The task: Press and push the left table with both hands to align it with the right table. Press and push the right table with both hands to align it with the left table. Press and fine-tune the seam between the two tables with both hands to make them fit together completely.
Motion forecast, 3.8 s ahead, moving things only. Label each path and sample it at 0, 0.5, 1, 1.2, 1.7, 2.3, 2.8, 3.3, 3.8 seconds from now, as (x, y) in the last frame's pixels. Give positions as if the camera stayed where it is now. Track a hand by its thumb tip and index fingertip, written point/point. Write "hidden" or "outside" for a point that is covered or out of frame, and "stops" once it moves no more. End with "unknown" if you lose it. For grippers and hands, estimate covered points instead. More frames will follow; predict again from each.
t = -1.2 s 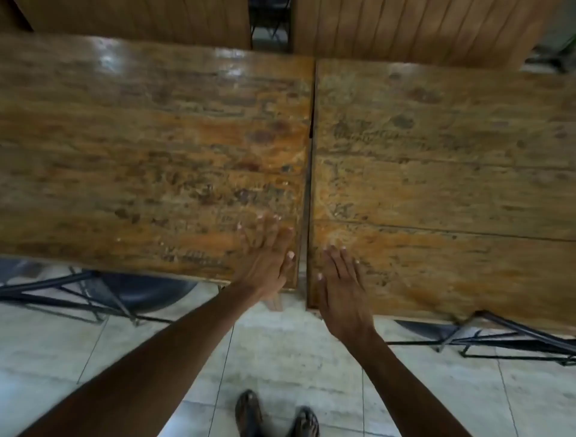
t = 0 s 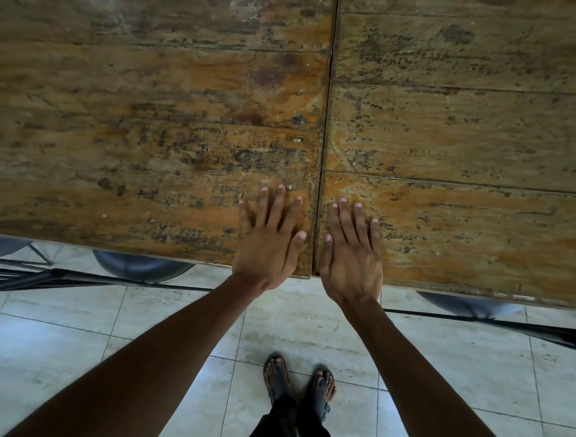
worn orange-brown wooden table with dark stains: (153, 126) (52, 99) (52, 99) (52, 99) (52, 99) (52, 99) outside outside outside
olive-brown wooden plank table: (455, 149) (526, 132) hidden hidden hidden hidden hidden hidden hidden
left hand: (300, 231)/(295, 198) (270, 231)/(263, 190) outside outside outside outside outside outside outside
right hand: (331, 236)/(339, 205) (290, 221)/(297, 181) outside outside outside outside outside outside outside

